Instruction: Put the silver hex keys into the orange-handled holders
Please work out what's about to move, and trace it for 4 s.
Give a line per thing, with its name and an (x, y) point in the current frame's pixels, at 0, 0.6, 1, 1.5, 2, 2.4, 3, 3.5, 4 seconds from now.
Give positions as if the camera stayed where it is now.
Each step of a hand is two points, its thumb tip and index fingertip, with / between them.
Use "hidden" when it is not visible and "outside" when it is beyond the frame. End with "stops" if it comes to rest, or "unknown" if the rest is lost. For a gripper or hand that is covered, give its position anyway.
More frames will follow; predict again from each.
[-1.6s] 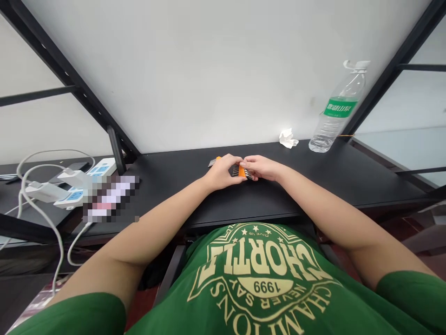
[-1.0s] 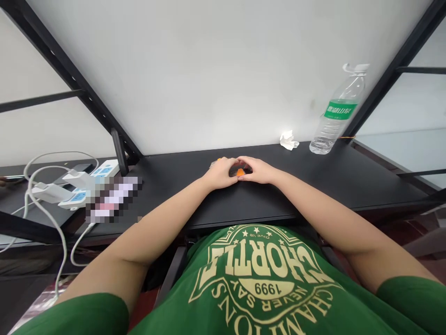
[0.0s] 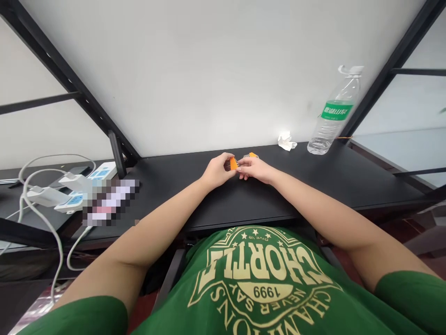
large silver hex key: hidden hidden hidden (238, 162) (240, 175) stops
left hand: (236, 171)/(234, 159) (238, 169)/(232, 157) (238, 173)/(236, 160) (232, 170)/(227, 158) (232, 171)/(228, 159) (231, 172)/(228, 159) (240, 177)/(239, 164) (235, 172)/(233, 164) (231, 172)/(227, 167)
right hand: (234, 170)/(235, 168) (239, 164)/(241, 167) (238, 167)/(243, 173) (242, 154)/(249, 164) (245, 169)/(254, 176) (249, 174)/(249, 170) (237, 166)/(239, 170) (241, 155)/(248, 162) (250, 167)/(255, 173)

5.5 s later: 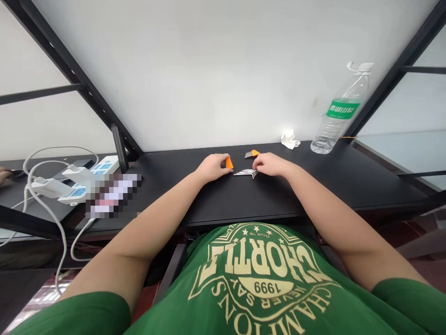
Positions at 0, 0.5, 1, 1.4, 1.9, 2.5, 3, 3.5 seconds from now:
large silver hex key: (243, 174) (241, 176) (240, 178) (241, 162) (241, 167) (234, 169) (236, 168) (238, 168)
silver hex key: hidden hidden hidden hidden hidden (242, 178) (241, 163) (242, 162)
left hand: (232, 170)/(229, 165) (233, 171)/(230, 165) (229, 171)/(233, 160) (235, 169)/(233, 156) (241, 172)/(238, 162) (230, 170)/(232, 157) (232, 170)/(233, 158) (234, 170)/(235, 159)
right hand: (259, 168)/(254, 172) (252, 173)/(251, 175) (252, 177)/(250, 175) (250, 162)/(248, 163) (241, 169)/(241, 164) (252, 180)/(252, 179) (250, 163)/(247, 166) (250, 160)/(246, 164)

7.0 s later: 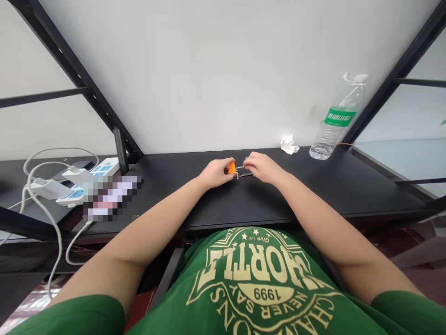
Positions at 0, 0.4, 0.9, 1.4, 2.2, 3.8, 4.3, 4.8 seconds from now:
silver hex key: hidden hidden hidden (243, 176) (242, 167) hidden hidden hidden
right hand: (248, 166)/(244, 170) (246, 167)/(242, 171) (242, 169)/(240, 167) (253, 175)/(250, 178) (251, 169)/(246, 171) (251, 171)/(250, 171) (248, 167)/(245, 171) (249, 167)/(246, 172)

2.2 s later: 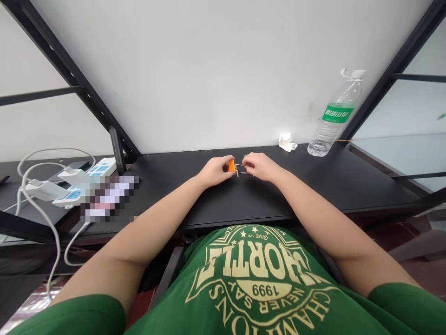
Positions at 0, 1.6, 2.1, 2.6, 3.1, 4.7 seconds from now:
right hand: (249, 167)/(244, 169) (250, 169)/(248, 169) (247, 164)/(243, 168) (247, 165)/(244, 169) (247, 165)/(241, 171) (252, 179)/(251, 179)

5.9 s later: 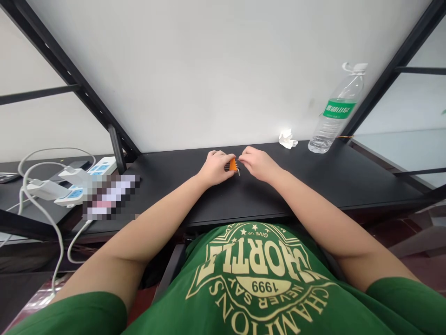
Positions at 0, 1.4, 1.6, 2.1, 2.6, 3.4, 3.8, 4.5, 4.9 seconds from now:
right hand: (245, 162)/(239, 164) (250, 170)/(248, 169) (247, 165)/(245, 167) (247, 164)/(245, 167) (248, 164)/(246, 168) (242, 162)/(236, 165) (237, 156)/(241, 160) (236, 163)/(241, 166) (235, 164)/(242, 170)

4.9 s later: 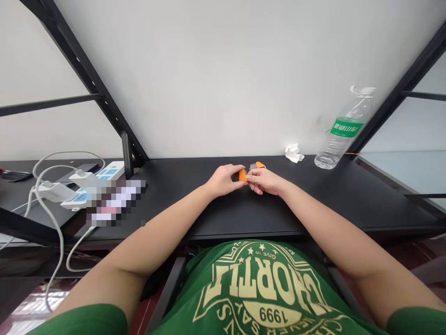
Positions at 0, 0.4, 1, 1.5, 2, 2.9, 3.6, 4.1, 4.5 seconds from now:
orange hex key holder: (242, 176) (233, 177) (227, 172) stops
orange hex key holder: (259, 165) (260, 165) (249, 169) (237, 172) (234, 170) (238, 176) stops
left hand: (245, 183)/(246, 169) (237, 183)/(236, 174) (230, 174)/(228, 160) (237, 182)/(238, 167) (237, 180)/(238, 168) (241, 184)/(242, 173) stops
right hand: (245, 177)/(251, 182) (265, 169)/(266, 165) (255, 172)/(257, 174) (245, 179)/(244, 180) (240, 175)/(242, 181) (243, 174)/(250, 185) (242, 179)/(251, 187) (244, 181)/(252, 187) (248, 180)/(257, 187)

